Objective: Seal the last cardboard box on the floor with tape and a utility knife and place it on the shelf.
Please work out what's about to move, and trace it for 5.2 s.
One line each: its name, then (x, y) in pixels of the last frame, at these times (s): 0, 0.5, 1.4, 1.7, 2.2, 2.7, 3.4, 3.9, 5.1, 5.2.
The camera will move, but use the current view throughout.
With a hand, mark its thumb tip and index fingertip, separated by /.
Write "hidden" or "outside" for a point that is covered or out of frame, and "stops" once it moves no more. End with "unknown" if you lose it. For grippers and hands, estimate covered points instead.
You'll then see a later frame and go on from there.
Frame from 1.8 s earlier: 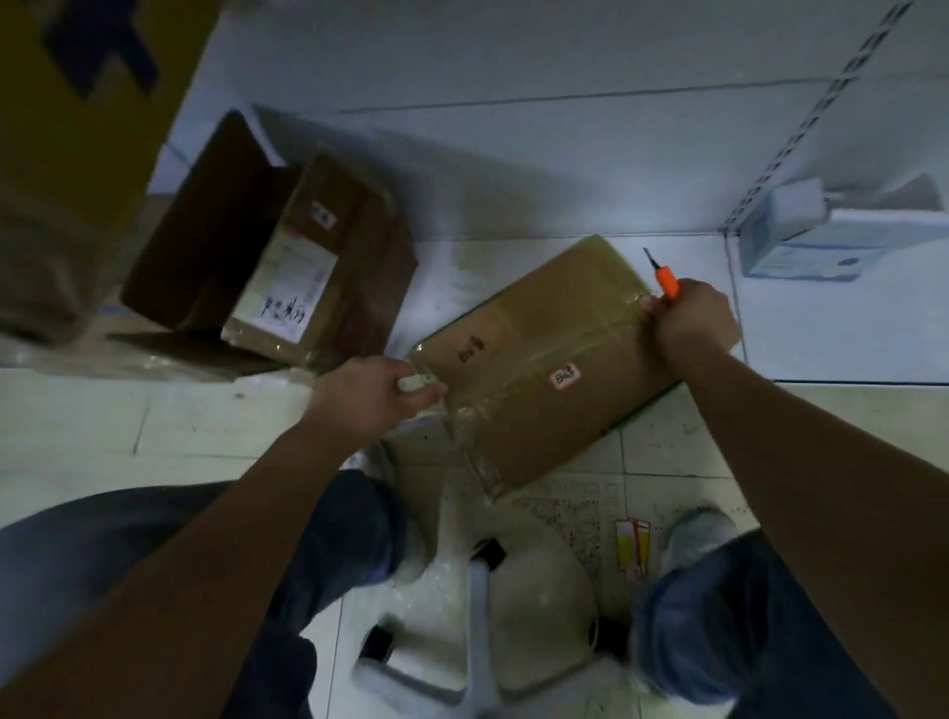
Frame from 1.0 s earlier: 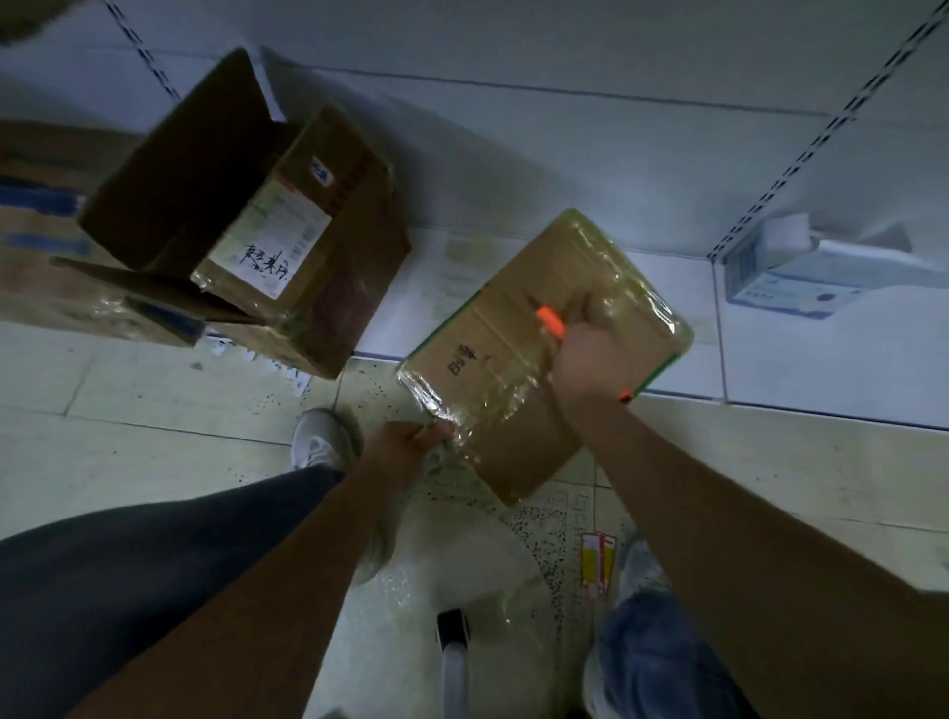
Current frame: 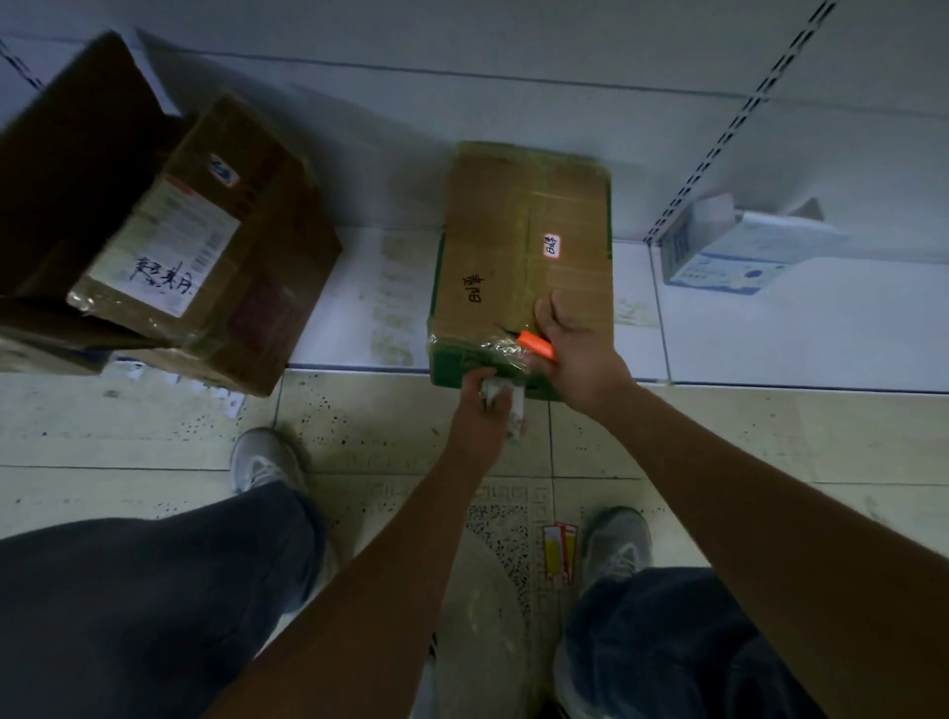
brown and green cardboard fruit box: (523, 267) (561, 275) (561, 275) (561, 275) (561, 275) (561, 275) (561, 275) (575, 272) (567, 277) (567, 281)
orange utility knife: (538, 347) (536, 384) (709, 413) (716, 394) (831, 410) (726, 364) (704, 364) (688, 329) (622, 363) (622, 367)
roll of clear tape: (507, 405) (508, 407) (554, 476) (563, 467) (503, 428) (475, 372) (489, 363) (486, 364) (534, 412) (532, 428)
left hand: (510, 389)/(500, 374) (511, 385)/(506, 381) (568, 448)/(617, 417) (585, 434)/(595, 347) (530, 431)/(486, 431) (505, 366)/(465, 359) (511, 353)/(473, 360) (514, 350)/(486, 372) (561, 416)/(542, 384) (555, 427)/(554, 413)
right hand: (521, 353)/(539, 300) (561, 389)/(556, 390) (612, 413)/(616, 415) (644, 395)/(643, 411) (759, 393)/(778, 422) (691, 363)/(690, 367) (675, 353)/(677, 366) (662, 319)/(657, 345) (590, 361)/(615, 372) (592, 372)/(615, 382)

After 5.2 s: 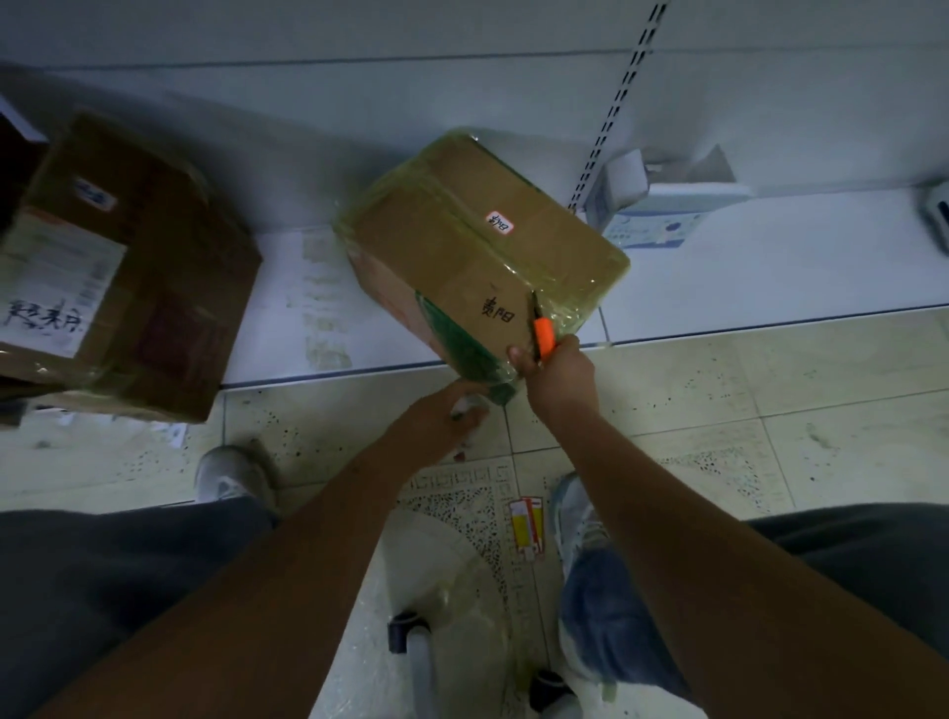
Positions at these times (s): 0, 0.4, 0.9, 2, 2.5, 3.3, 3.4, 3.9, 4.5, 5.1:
brown and green cardboard fruit box: (477, 259) (472, 274) (498, 316) (514, 257) (521, 253) (485, 269) (446, 258) (370, 264) (357, 263) (357, 263)
orange utility knife: (544, 336) (483, 423) (529, 492) (584, 294) (415, 280) (393, 357) (412, 396) (486, 294) (477, 284) (551, 303)
roll of clear tape: (467, 411) (434, 429) (406, 400) (343, 349) (311, 339) (297, 325) (295, 316) (286, 318) (360, 331) (286, 367)
left hand: (488, 406)/(488, 392) (454, 398)/(459, 406) (414, 378)/(419, 390) (361, 307)/(359, 326) (350, 284)/(346, 298) (335, 265)/(336, 275) (342, 260)/(344, 266) (303, 301)/(331, 277) (391, 350)/(400, 298) (302, 380)/(301, 354)
right hand: (516, 346)/(540, 352) (486, 435)/(487, 442) (530, 502)/(533, 498) (607, 322)/(610, 301) (389, 307)/(462, 247) (407, 370)/(409, 320) (425, 406)/(402, 334) (467, 307)/(458, 281) (428, 303)/(451, 306) (504, 325)/(522, 328)

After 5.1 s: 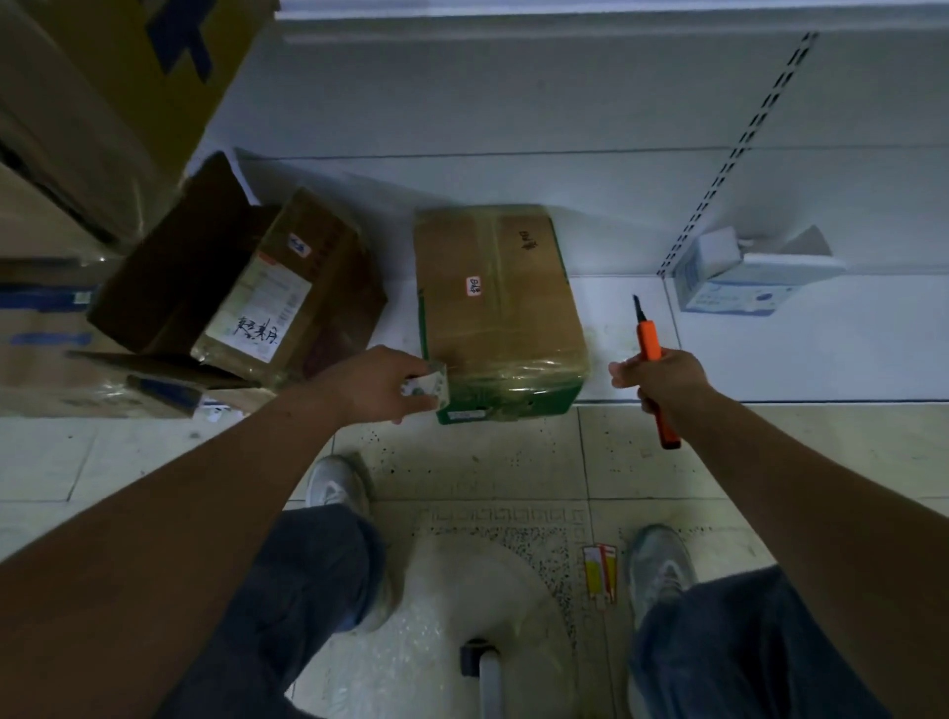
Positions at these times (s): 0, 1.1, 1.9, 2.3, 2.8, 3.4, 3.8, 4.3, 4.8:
brown and green cardboard fruit box: (497, 311) (497, 311) (548, 311) (572, 304) (576, 312) (568, 322) (568, 322) (596, 326) (602, 313)
orange utility knife: (651, 356) (632, 351) (679, 335) (652, 349) (657, 350) (590, 440) (587, 437) (638, 496) (698, 398)
roll of clear tape: (426, 387) (415, 384) (532, 424) (594, 426) (587, 429) (556, 457) (543, 437) (509, 411) (514, 399)
left hand: (439, 398)/(435, 378) (421, 381)/(402, 380) (553, 412)/(541, 418) (607, 427)/(604, 436) (594, 442)/(581, 410) (578, 444)/(567, 435) (564, 429)/(558, 418) (536, 404)/(536, 392) (542, 383)/(533, 376)
right hand: (607, 371)/(622, 375) (599, 367)/(610, 374) (660, 327)/(675, 336) (611, 354)/(663, 332) (625, 356)/(673, 330) (592, 451)/(597, 447) (588, 451)/(595, 448) (638, 514)/(649, 506) (673, 383)/(670, 400)

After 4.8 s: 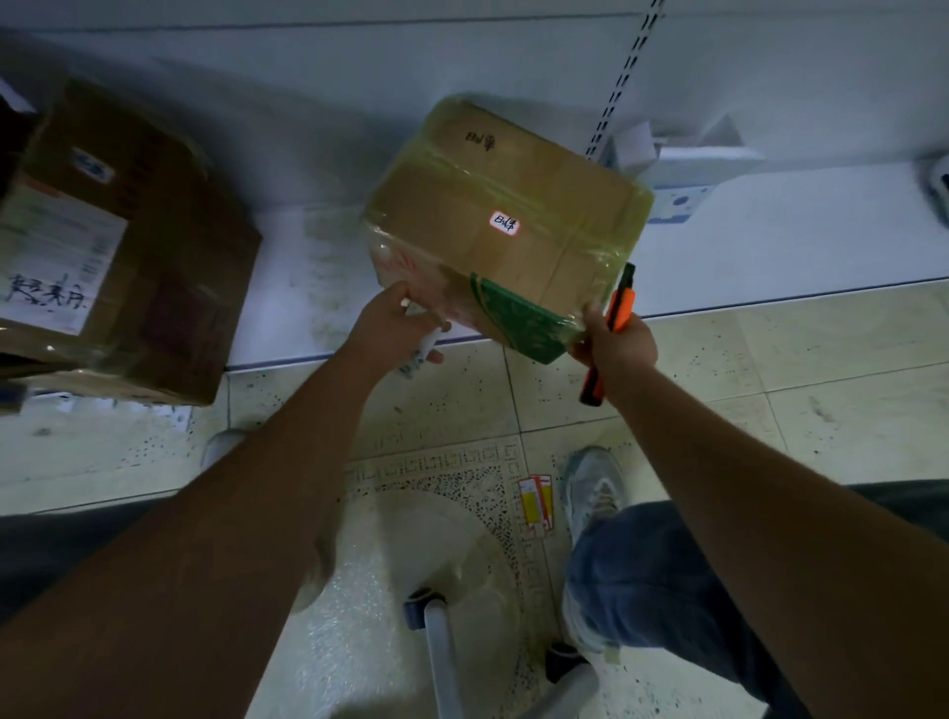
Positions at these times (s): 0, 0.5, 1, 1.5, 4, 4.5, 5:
brown and green cardboard fruit box: (507, 227) (502, 214) (497, 215) (476, 220) (462, 245) (496, 232) (521, 263)
orange utility knife: (618, 316) (627, 248) (610, 250) (603, 239) (594, 265) (611, 251) (438, 184)
roll of clear tape: (418, 341) (352, 223) (347, 247) (339, 288) (337, 301) (400, 216) (305, 320)
left hand: (448, 319)/(437, 311) (365, 181)/(366, 189) (361, 217)/(357, 223) (346, 231)/(346, 246) (388, 249)/(356, 252) (404, 165)/(407, 165) (297, 290)/(321, 232)
right hand: (592, 303)/(591, 322) (606, 266)/(610, 270) (597, 255)/(598, 270) (580, 245)/(591, 249) (574, 257)/(584, 288) (588, 247)/(598, 272) (339, 207)/(367, 232)

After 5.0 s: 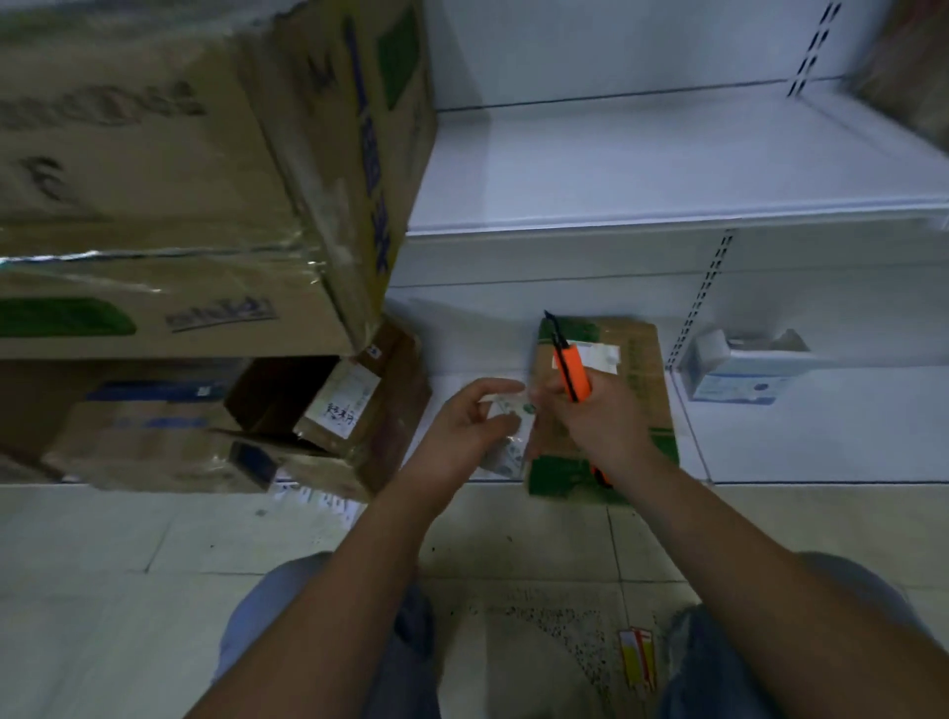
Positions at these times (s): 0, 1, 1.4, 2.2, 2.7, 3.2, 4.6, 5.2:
brown and green cardboard fruit box: (608, 400) (608, 400) (608, 400) (608, 400) (608, 400) (608, 400) (598, 546) hidden
orange utility knife: (575, 378) (769, 206) (766, 161) (750, 179) (826, 175) outside (941, 160) (941, 160)
roll of clear tape: (506, 434) (688, 357) (735, 277) (711, 284) (716, 277) stops
left hand: (509, 419)/(522, 395) (683, 319)/(615, 270) (734, 234)/(713, 261) (706, 187)/(690, 262) (666, 214)/(669, 260) (635, 271)/(634, 275) (511, 483)/(517, 486) unknown
right hand: (530, 385)/(539, 396) (733, 224)/(741, 249) (743, 172)/(760, 184) (739, 158)/(763, 167) (845, 157)/(837, 152) (908, 124)/(948, 57) (715, 511)/(705, 510) unknown

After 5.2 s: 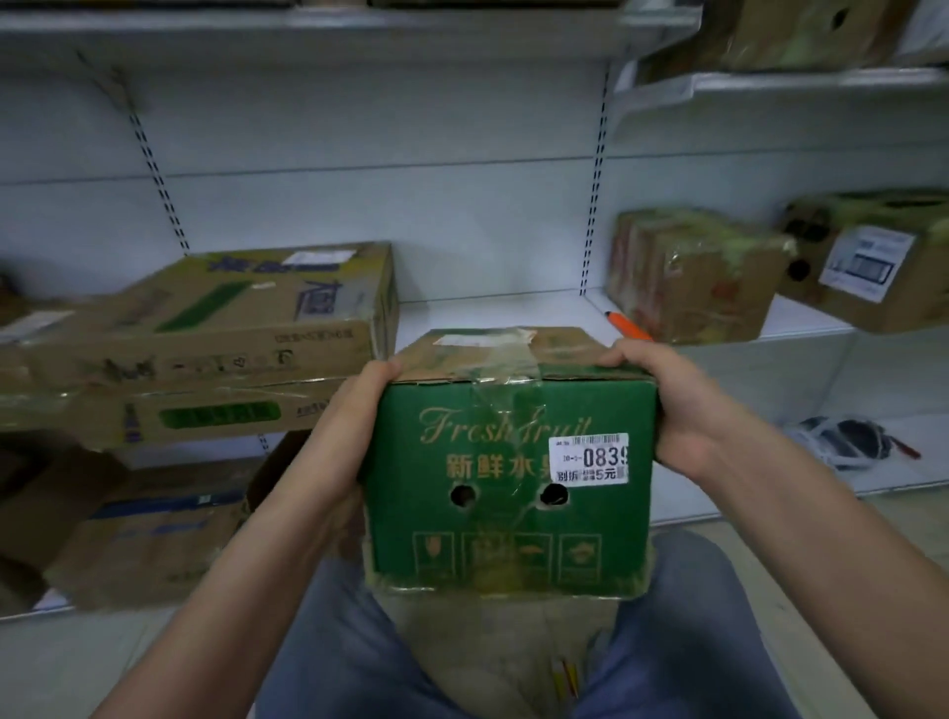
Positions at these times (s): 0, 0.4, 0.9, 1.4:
brown and green cardboard fruit box: (507, 463) (531, 258) (503, 289) (498, 275)
left hand: (400, 366)/(429, 398) (440, 250)/(445, 225) (488, 302)/(469, 262) (483, 282)/(467, 248)
right hand: (593, 367)/(584, 372) (608, 235)/(592, 196) (548, 262)/(532, 258) (538, 247)/(524, 241)

